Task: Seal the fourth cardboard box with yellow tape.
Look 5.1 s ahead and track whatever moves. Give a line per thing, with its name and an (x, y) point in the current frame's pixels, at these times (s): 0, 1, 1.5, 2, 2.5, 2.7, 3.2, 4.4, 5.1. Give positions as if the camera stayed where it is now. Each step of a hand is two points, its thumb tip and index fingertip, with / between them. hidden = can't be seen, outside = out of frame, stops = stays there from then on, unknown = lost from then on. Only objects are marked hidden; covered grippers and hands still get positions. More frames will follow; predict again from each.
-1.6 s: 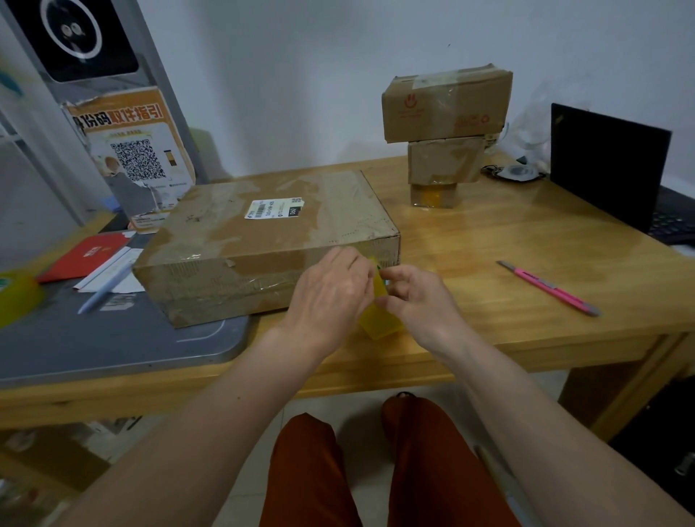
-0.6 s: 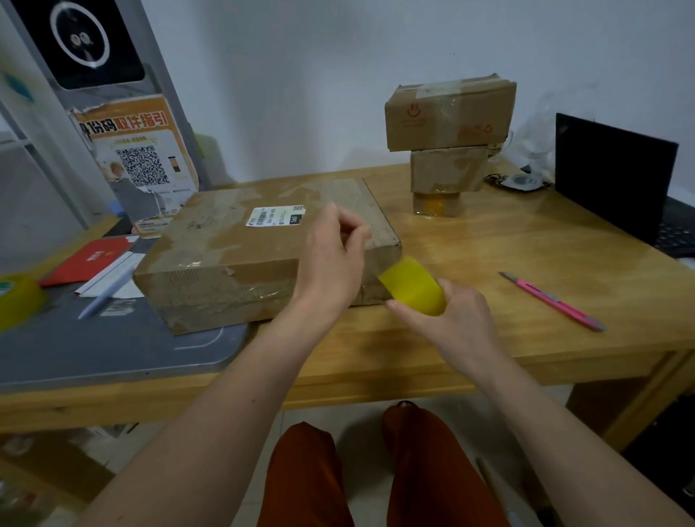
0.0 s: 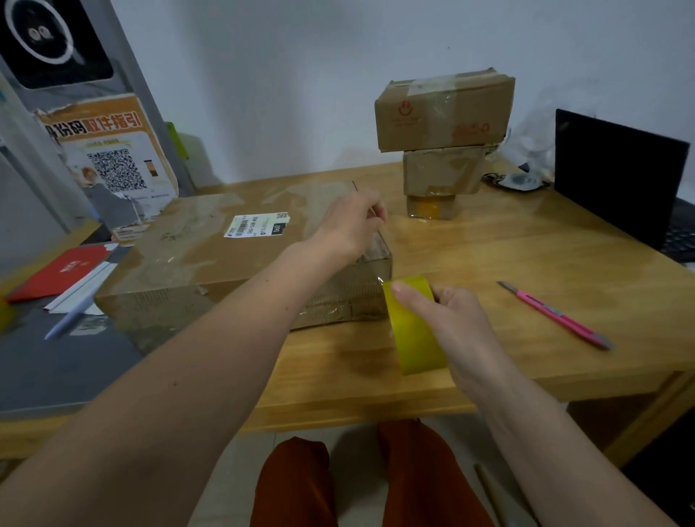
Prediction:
large flat cardboard box: (248, 258) (248, 258) (248, 258) (248, 258) (248, 258) (256, 254) (267, 197) (262, 215) (263, 215)
yellow tape roll: (416, 325) (407, 321) (403, 321) (400, 316) (398, 315) (399, 313) (445, 122) (408, 27) (448, 163)
left hand: (375, 218)/(383, 221) (388, 254)/(395, 228) (394, 256)/(396, 226) (387, 254)/(375, 223) (151, 267)/(84, 301) (170, 271)/(131, 290) (133, 135)/(42, 105) (388, 154)/(389, 76) (390, 145)/(403, 91)
right hand: (390, 283)/(390, 308) (398, 277)/(386, 296) (397, 275)/(392, 294) (403, 279)/(405, 288) (405, 259)/(385, 277) (421, 254)/(387, 272) (486, 115)/(431, 125) (397, 16)/(390, 50) (465, 135)/(433, 159)

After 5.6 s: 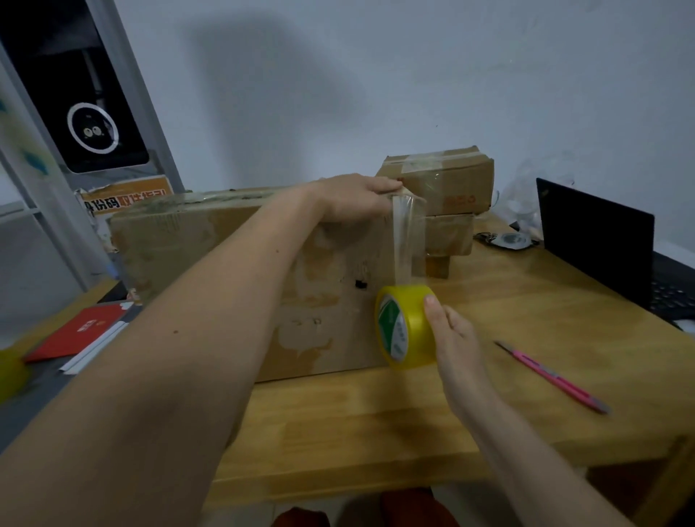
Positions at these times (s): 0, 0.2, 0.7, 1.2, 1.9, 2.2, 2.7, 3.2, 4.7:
large flat cardboard box: (269, 283) (271, 281) (263, 277) (263, 280) (291, 273) (307, 300) (311, 317) (312, 317) (309, 323)
yellow tape roll: (407, 325) (409, 326) (414, 365) (420, 362) (434, 315) (440, 278) (414, 259) (423, 268) (457, 362)
left hand: (402, 211)/(403, 183) (420, 202)/(398, 180) (411, 252)/(391, 183) (351, 256)/(280, 205) (213, 297)/(166, 329) (229, 315)/(194, 351) (374, 335)/(341, 290) (427, 335)/(393, 232) (430, 339)/(414, 312)
right hand: (429, 295)/(407, 321) (428, 291)/(413, 323) (411, 308)/(409, 347) (406, 308)/(413, 322) (430, 267)/(414, 285) (436, 240)/(422, 255) (415, 225)/(415, 245) (424, 246)/(416, 261) (533, 361)/(540, 358)

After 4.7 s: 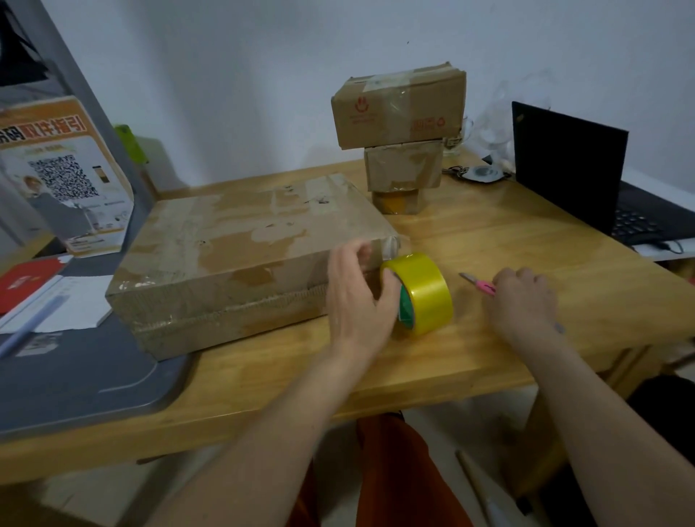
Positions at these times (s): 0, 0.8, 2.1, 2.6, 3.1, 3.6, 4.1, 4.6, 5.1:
yellow tape roll: (417, 292) (418, 294) (411, 307) (399, 315) (403, 317) (408, 315) (409, 315) (394, 298) (436, 270)
pink utility knife: (510, 300) (458, 244) (484, 288) stops
left hand: (390, 271)/(373, 242) (442, 284)/(391, 263) (432, 303)/(393, 268) (417, 321)/(387, 275) (420, 320)/(390, 265) (433, 328)/(387, 244) (437, 345)/(392, 267) (411, 330)/(374, 258) (465, 311)/(420, 233)
right hand: (495, 289)/(503, 286) (420, 235)/(409, 236) (420, 235)/(407, 233) (392, 268)/(375, 265) (397, 266)/(387, 266) (388, 267)/(390, 270) (387, 276)/(388, 279) (402, 286)/(414, 290) (459, 243)/(424, 259)

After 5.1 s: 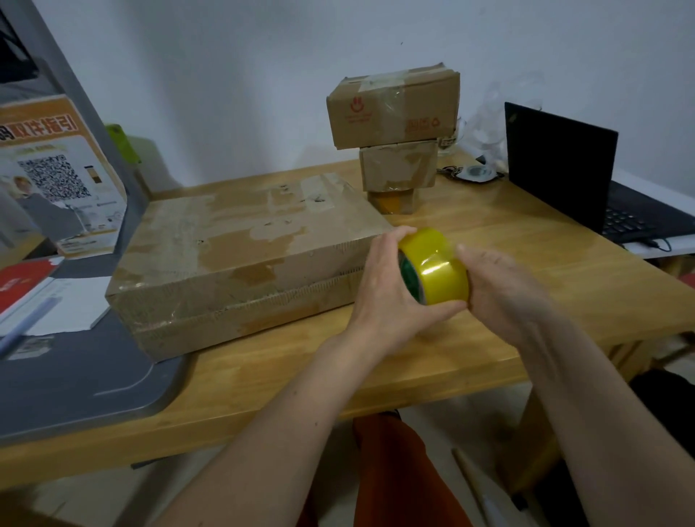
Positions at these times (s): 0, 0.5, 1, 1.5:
yellow tape roll: (432, 268) (437, 202) (427, 242) (427, 242)
left hand: (461, 308)/(416, 232) (394, 255)/(367, 204) (395, 235)/(366, 203) (359, 250)/(369, 196)
right hand: (454, 241)/(420, 258) (438, 221)/(440, 197) (408, 219)/(391, 222) (367, 253)/(394, 234)

